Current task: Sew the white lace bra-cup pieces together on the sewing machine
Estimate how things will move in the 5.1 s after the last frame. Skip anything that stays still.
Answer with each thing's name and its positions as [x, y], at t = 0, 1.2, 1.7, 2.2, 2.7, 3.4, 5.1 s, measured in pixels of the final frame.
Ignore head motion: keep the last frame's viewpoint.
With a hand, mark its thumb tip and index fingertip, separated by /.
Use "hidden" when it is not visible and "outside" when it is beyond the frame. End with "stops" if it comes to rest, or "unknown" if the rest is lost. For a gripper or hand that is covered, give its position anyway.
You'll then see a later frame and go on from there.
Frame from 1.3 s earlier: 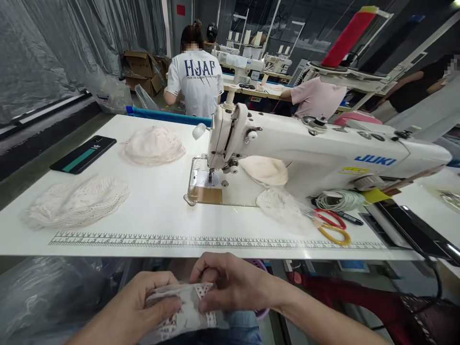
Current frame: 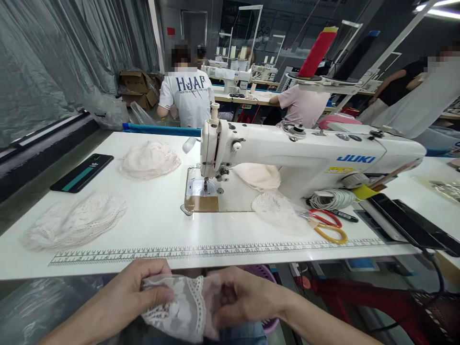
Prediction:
white lace bra cup with mesh lining: [183, 305] [177, 279] [171, 210] [184, 198] [177, 195] stops
left hand: [181, 290]/[167, 296] [184, 261]/[173, 272] [193, 186]/[181, 190] unknown
right hand: [209, 335]/[203, 310] [198, 263]/[200, 273] [210, 200]/[210, 208] [214, 205]/[207, 205] [214, 201]/[207, 200] [215, 203]/[209, 202] [217, 202]/[214, 205]

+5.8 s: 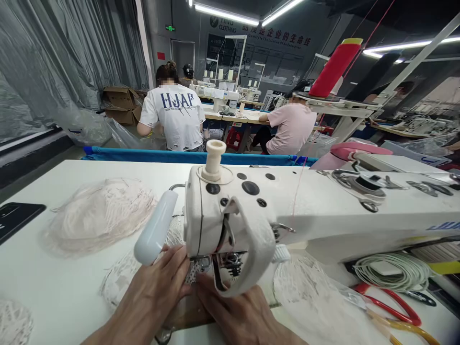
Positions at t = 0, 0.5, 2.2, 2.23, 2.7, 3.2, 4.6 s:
white lace bra cup with mesh lining: [151, 268] [154, 263] hidden hidden hidden outside outside
white lace and mesh cup piece: [318, 299] [318, 299] [318, 299] [318, 299] [321, 310] [296, 300] [296, 300]

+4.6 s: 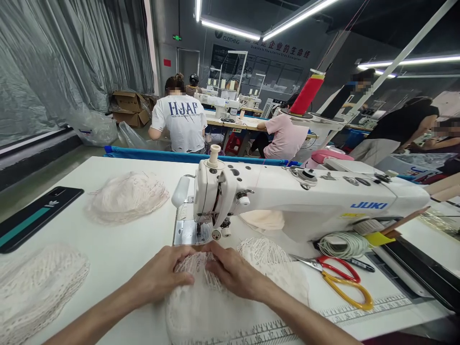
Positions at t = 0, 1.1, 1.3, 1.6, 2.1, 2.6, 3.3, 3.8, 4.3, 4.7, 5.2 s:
white lace bra cup with mesh lining: [205, 297] [203, 295] [205, 290] [200, 279] [196, 247] [195, 237] [193, 238] [192, 235] [193, 235] [191, 224] [189, 222]
left hand: [195, 272]/[188, 273] [188, 253]/[193, 256] [189, 256]/[199, 266] [188, 258]/[202, 261] [191, 229]/[194, 238] [202, 246]/[200, 244] [191, 246]/[197, 253] [194, 249]/[197, 258] [195, 251]/[198, 256] [196, 240]/[202, 242] [197, 241]/[206, 236]
right hand: [210, 262]/[201, 254] [209, 248]/[202, 251] [211, 247]/[202, 246] [200, 288]/[202, 270] [201, 277]/[204, 241] [216, 240]/[209, 240] [211, 249]/[206, 250] [212, 253]/[204, 257] [208, 263]/[202, 265] [202, 269]/[203, 240] [204, 267]/[206, 242]

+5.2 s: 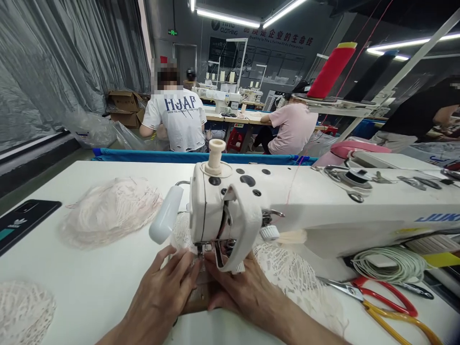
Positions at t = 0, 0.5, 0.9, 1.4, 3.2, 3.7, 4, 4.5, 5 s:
white lace bra cup with mesh lining: [185, 241] [184, 240] [182, 241] [146, 316] [156, 312] [166, 263] [166, 259] [165, 249] [158, 246]
left hand: [195, 270]/[207, 260] [191, 268]/[202, 258] [177, 261]/[189, 266] unknown
right hand: [206, 309]/[208, 269] [206, 288]/[218, 274] [204, 282]/[212, 261] [207, 331]/[201, 329] [207, 307]/[201, 306] [202, 302]/[199, 277] [202, 302]/[199, 270] [204, 303]/[202, 279] [203, 301]/[200, 275]

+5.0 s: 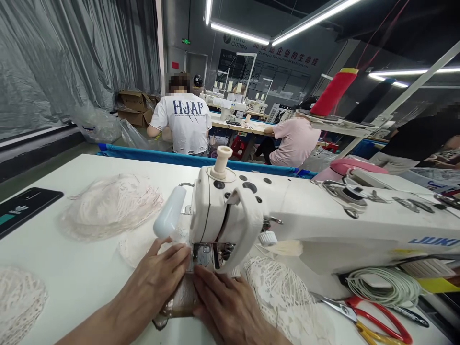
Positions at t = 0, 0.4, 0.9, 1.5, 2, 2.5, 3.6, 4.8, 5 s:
white lace bra cup with mesh lining: [155, 244] [152, 250] outside hidden hidden hidden hidden hidden hidden
left hand: [182, 266]/[188, 277] [162, 263]/[170, 248] outside unknown
right hand: [195, 304]/[194, 278] [196, 308]/[192, 284] outside unknown

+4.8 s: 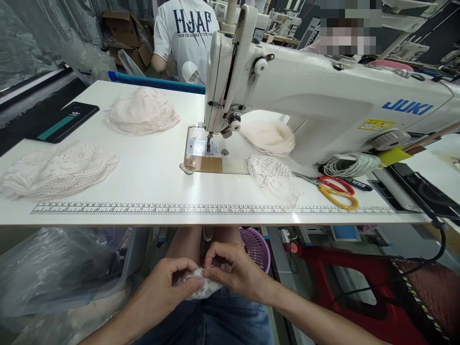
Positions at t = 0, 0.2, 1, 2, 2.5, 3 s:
white lace bra cup with mesh lining: [199, 284] [199, 284] [207, 279] [205, 281] [198, 280] [160, 173]
left hand: [205, 277]/[201, 287] [204, 274]/[200, 287] [197, 272]/[194, 283] [201, 272]/[198, 283] [202, 272]/[199, 284] [195, 149]/[190, 155]
right hand: [201, 274]/[206, 271] [201, 274]/[205, 270] [223, 299]/[224, 294] [220, 307]/[219, 299] [205, 273]/[209, 275] [208, 162]/[214, 169]

